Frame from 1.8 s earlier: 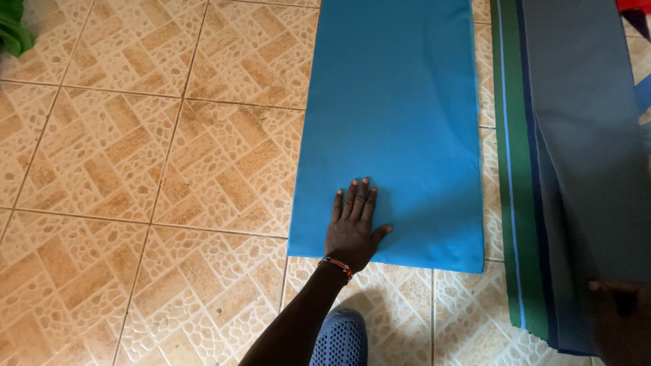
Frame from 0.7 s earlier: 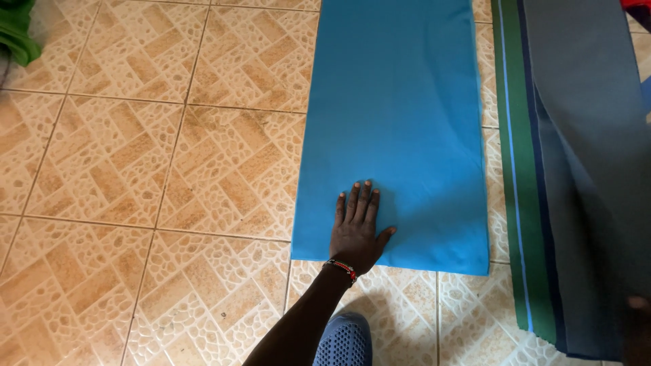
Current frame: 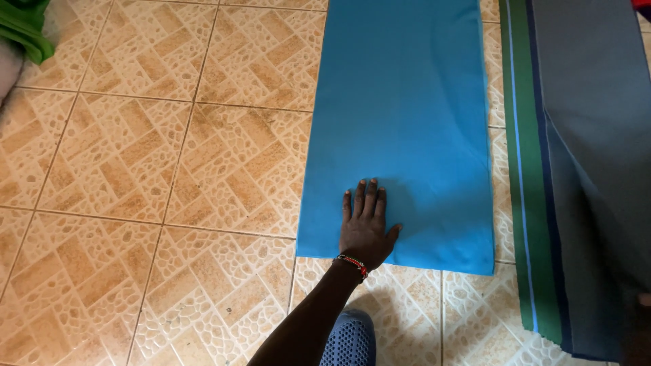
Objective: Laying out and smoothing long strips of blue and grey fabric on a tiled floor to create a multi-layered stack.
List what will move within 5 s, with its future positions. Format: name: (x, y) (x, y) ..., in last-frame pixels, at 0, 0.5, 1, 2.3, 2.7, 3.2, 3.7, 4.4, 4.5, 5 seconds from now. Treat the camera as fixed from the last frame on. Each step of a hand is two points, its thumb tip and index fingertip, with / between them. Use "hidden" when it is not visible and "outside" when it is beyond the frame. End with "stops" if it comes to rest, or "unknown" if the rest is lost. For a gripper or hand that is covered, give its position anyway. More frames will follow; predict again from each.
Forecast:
grey fabric strip: (602, 127) (561, 133) (498, 141) (421, 121) (417, 120) (417, 116) (421, 112) (426, 112) (428, 112) (414, 141)
left hand: (400, 227)/(383, 193) (399, 226)/(383, 193) (526, 232)/(513, 229) (426, 174)/(426, 200) (428, 173)/(426, 198) (425, 169)/(423, 197) (427, 181)/(419, 197) (440, 213)/(437, 237) (435, 217)/(435, 231) (330, 232)/(324, 243)

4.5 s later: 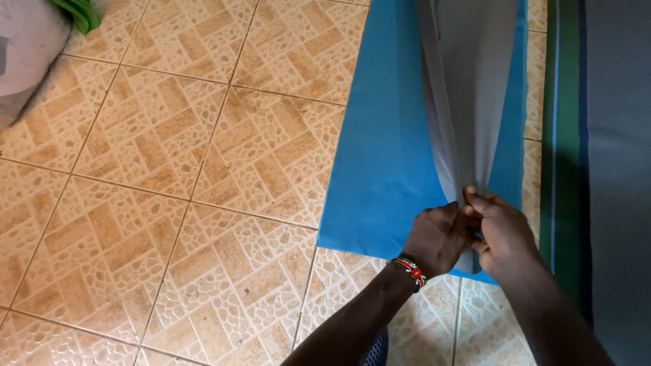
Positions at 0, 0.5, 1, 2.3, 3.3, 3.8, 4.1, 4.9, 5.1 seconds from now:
grey fabric strip: (467, 107) (446, 136) (433, 135) (431, 134) (431, 135) (429, 136) stops
left hand: (462, 212)/(461, 226) (353, 218)/(346, 228) (328, 233)/(326, 242) (312, 235)/(321, 236) (314, 235)/(320, 239) (314, 237)/(319, 243) (317, 235)/(320, 243) (324, 234)/(329, 239) (324, 234)/(330, 239)
right hand: (472, 189)/(473, 194) (551, 243)/(560, 239) (500, 243)/(510, 272) (515, 267)/(515, 269) (516, 269)/(515, 271) (516, 271)/(514, 271) (522, 272)/(516, 271) (603, 294)/(599, 298) (606, 293)/(598, 301)

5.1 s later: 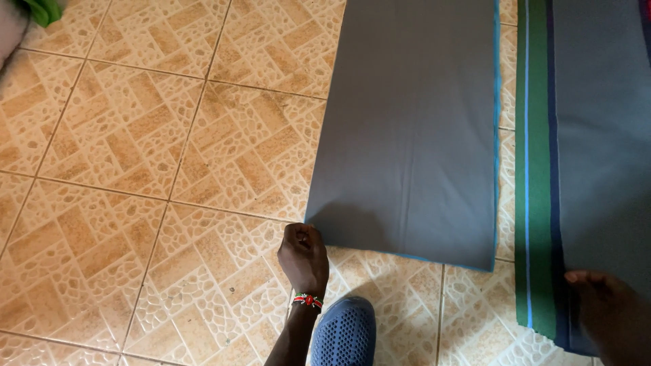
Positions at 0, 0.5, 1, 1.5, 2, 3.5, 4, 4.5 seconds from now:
grey fabric strip: (410, 132) (413, 133) (412, 134) (414, 133) (417, 134) (360, 128) stops
dark grey fabric strip: (605, 163) (608, 156) (608, 162) (607, 163) (606, 166) (585, 99) (443, 126) (448, 127)
left hand: (308, 229)/(314, 233) (310, 228)/(316, 232) (311, 226)/(317, 232) (316, 227)/(321, 230) (319, 228)/(325, 231) (331, 224)/(339, 225) (468, 210)/(453, 218) (446, 190)/(443, 206)
right hand: (576, 273)/(569, 280) (604, 272)/(587, 288) (560, 276)/(580, 275) (572, 295)/(584, 300) (564, 254)/(584, 305) (613, 259)/(604, 253) (462, 254)/(466, 264) (446, 251)/(454, 253)

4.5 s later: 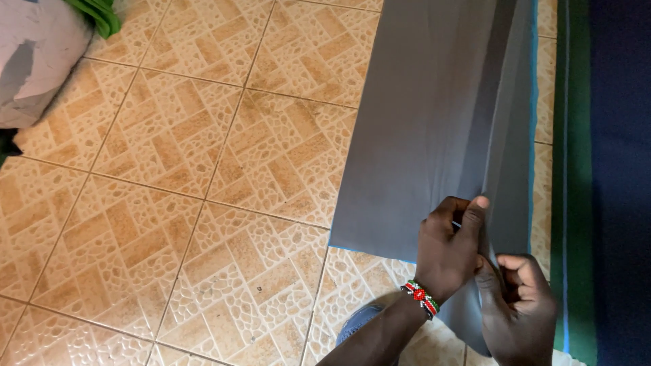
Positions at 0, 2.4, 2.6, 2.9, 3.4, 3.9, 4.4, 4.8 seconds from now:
dark grey fabric strip: (488, 137) (488, 111) (486, 140) (468, 137) (450, 145) (445, 143) (444, 138) (445, 137)
left hand: (485, 201)/(480, 217) (381, 169)/(388, 179) (373, 185)/(376, 191) (356, 203)/(354, 209) (344, 211)/(346, 218) (331, 221)/(338, 222) stops
right hand: (481, 263)/(489, 266) (570, 203)/(565, 200) (569, 256)/(572, 234) (555, 235)/(558, 266) (544, 251)/(551, 271) (539, 252)/(546, 257) (539, 251)/(545, 252) (537, 253)/(550, 253)

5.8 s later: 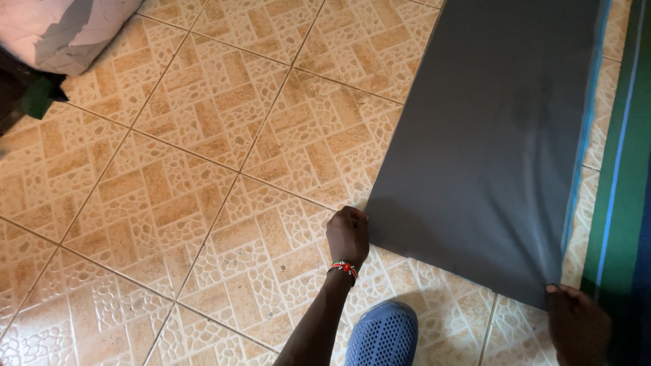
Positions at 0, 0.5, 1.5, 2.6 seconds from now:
dark grey fabric strip: (486, 147) (487, 154) (496, 146) (497, 159)
left hand: (363, 217)/(365, 222) (374, 230)/(376, 215) (405, 241)/(399, 223) (412, 242)/(401, 241)
right hand: (552, 288)/(553, 290) (550, 301)/(549, 274) (516, 195)/(550, 174) outside

